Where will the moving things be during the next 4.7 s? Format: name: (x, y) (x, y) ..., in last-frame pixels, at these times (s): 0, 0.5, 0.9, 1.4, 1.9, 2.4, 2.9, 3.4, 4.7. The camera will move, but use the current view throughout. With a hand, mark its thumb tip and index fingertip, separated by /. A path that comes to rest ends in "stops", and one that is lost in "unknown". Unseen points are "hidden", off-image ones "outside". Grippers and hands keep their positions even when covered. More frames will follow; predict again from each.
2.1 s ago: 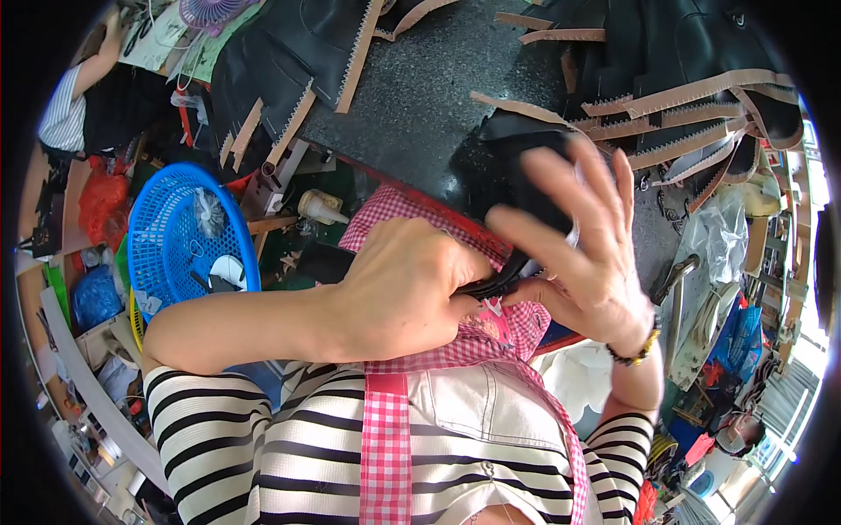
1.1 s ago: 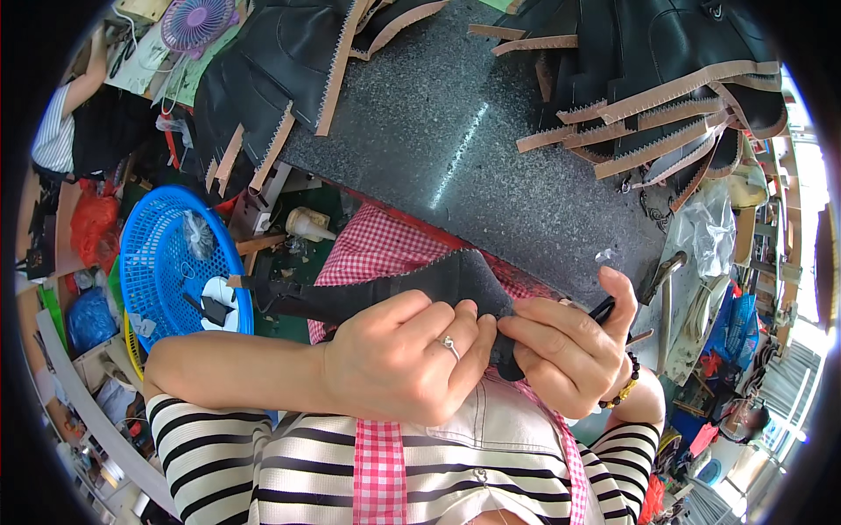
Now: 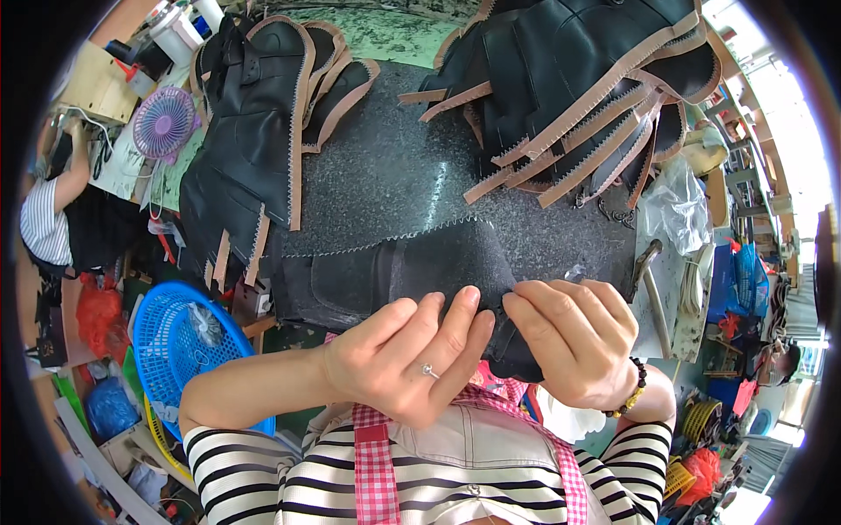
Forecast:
black leather shoe upper with tan trim: (440, 265) (440, 257) (434, 229) (404, 230) (404, 232) (407, 230) (413, 228) (408, 233) (404, 227)
left hand: (484, 357)/(475, 311) (467, 317)/(485, 295) (422, 268)/(434, 253) (399, 289)/(415, 271) (396, 296)/(412, 278) (396, 294)/(422, 269) (398, 293)/(431, 266) (400, 298)/(432, 270) (393, 299)/(419, 270)
right hand: (531, 339)/(522, 297) (562, 333)/(554, 274) (512, 318)/(497, 289) (435, 267)/(449, 259) (435, 263)/(448, 261) (448, 261)/(451, 246) (452, 270)/(472, 270) (447, 274)/(467, 277) (444, 268)/(446, 258)

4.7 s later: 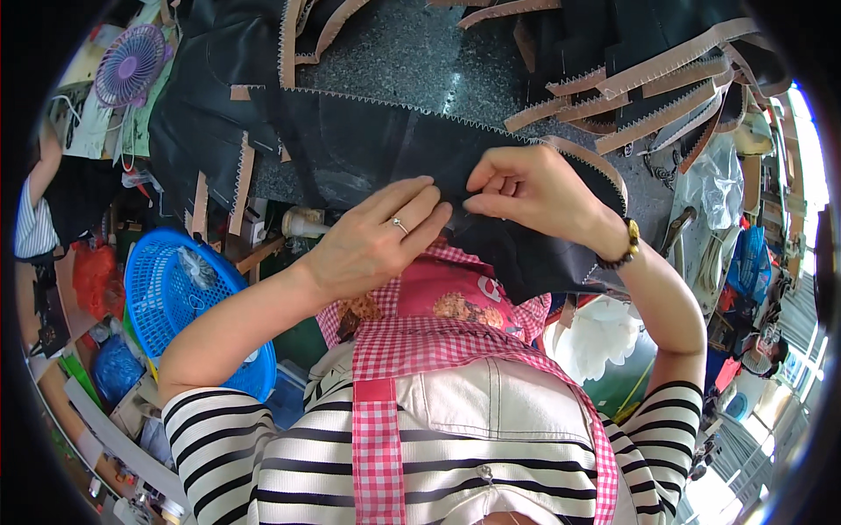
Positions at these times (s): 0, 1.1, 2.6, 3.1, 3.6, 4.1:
black leather shoe upper with tan trim: (431, 155) (420, 160) (436, 170) hidden (628, 54) (628, 54)
small dark metal buckle: hidden hidden hidden hidden (622, 191) (569, 217)
right hand: (476, 208)/(478, 195) (462, 200)/(482, 198) (477, 194)/(495, 199) (616, 148)/(623, 151) (625, 190)/(622, 177) (590, 235)/(582, 212)

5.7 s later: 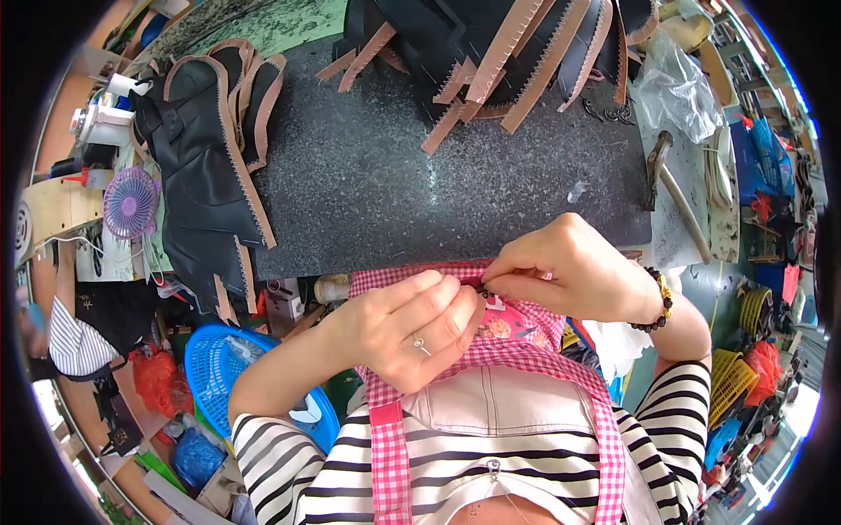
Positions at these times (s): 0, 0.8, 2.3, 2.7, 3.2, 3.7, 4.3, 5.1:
black leather shoe upper with tan trim: (204, 171) (204, 171) (204, 171) (204, 171) (209, 173) (307, 198) (399, 208) (404, 222)
small dark metal buckle: (481, 287) (475, 293) (473, 291) (438, 242) (459, 173) (431, 211) (388, 269) (397, 285)
left hand: (455, 319)/(463, 308) (447, 312)/(458, 292) (458, 301)/(475, 272) (401, 240)/(417, 233) (192, 124)/(152, 144) (277, 211)/(260, 170) (375, 296)/(356, 268) (393, 307)/(374, 286)
right hand: (503, 286)/(500, 280) (495, 301)/(481, 282) (475, 266)/(479, 266) (452, 226)/(455, 223) (468, 171)/(463, 172) (401, 230)/(382, 224) (405, 271)/(396, 259) (416, 288)/(413, 281)

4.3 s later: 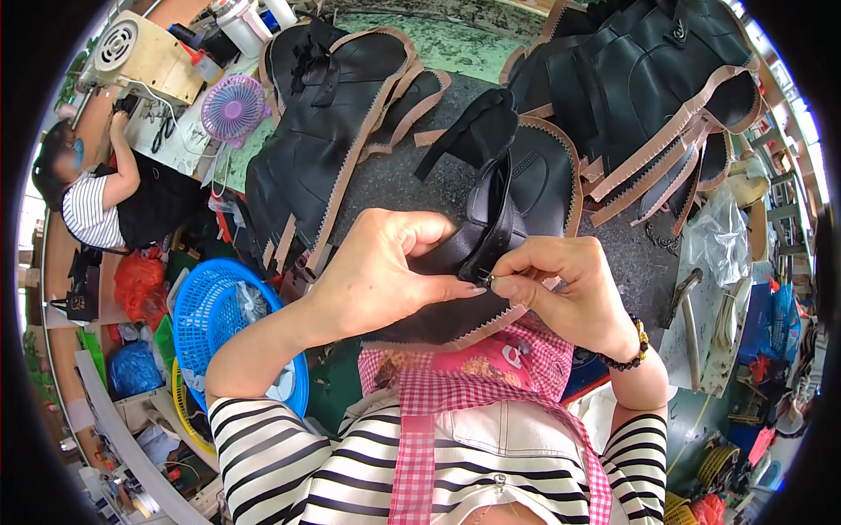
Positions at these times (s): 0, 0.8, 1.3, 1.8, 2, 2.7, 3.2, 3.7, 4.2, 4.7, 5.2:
black leather shoe upper with tan trim: (497, 243) (488, 257) (496, 271) (491, 268) (482, 265) (482, 272) (481, 275) (490, 269) (484, 255) (498, 250) (530, 254)
small dark metal buckle: (488, 280) (479, 298) (485, 305) (479, 316) (485, 308) (486, 310) (486, 304) (489, 304) (487, 288) hidden hidden
left hand: (461, 297)/(456, 269) (459, 316)/(452, 293) (469, 325)/(470, 300) (477, 333)/(466, 315) (472, 328)/(462, 311) (474, 323)/(424, 329) (461, 321)/(434, 327) (470, 324)/(446, 326) (470, 314)/(443, 310) (456, 320)/(447, 306) (470, 318)/(473, 302)
right hand: (501, 286)/(497, 275) (492, 307)/(495, 299) (496, 316)/(498, 308) (492, 321)/(493, 317) (493, 313)/(499, 302) (494, 316)/(500, 310) (492, 308)/(493, 295) (495, 313)/(499, 300) (491, 296)/(496, 273) (498, 310)/(501, 288) (513, 306)/(518, 295)

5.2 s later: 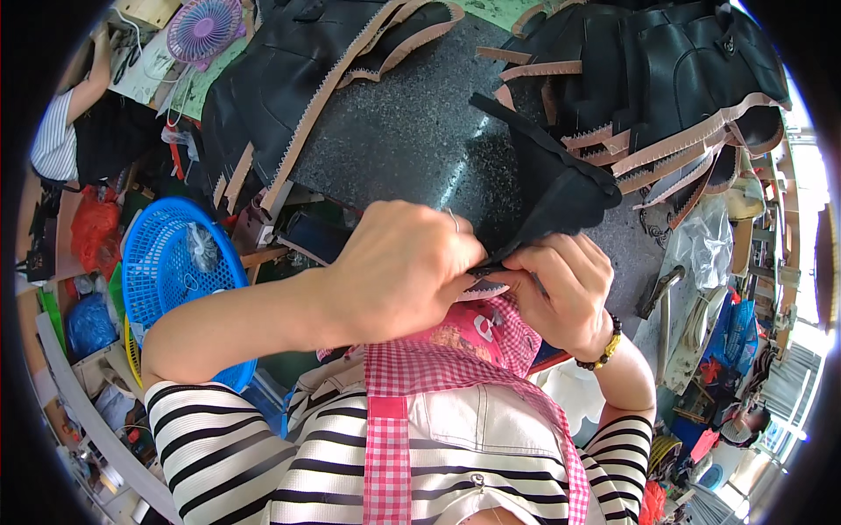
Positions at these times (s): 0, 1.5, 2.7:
black leather shoe upper with tan trim: (526, 217) (417, 179) (411, 182)
left hand: (456, 282)/(461, 264) (404, 237)/(419, 214) (407, 236)/(415, 218)
right hand: (506, 274)/(516, 262) (452, 208)/(466, 212) (434, 212)/(454, 206)

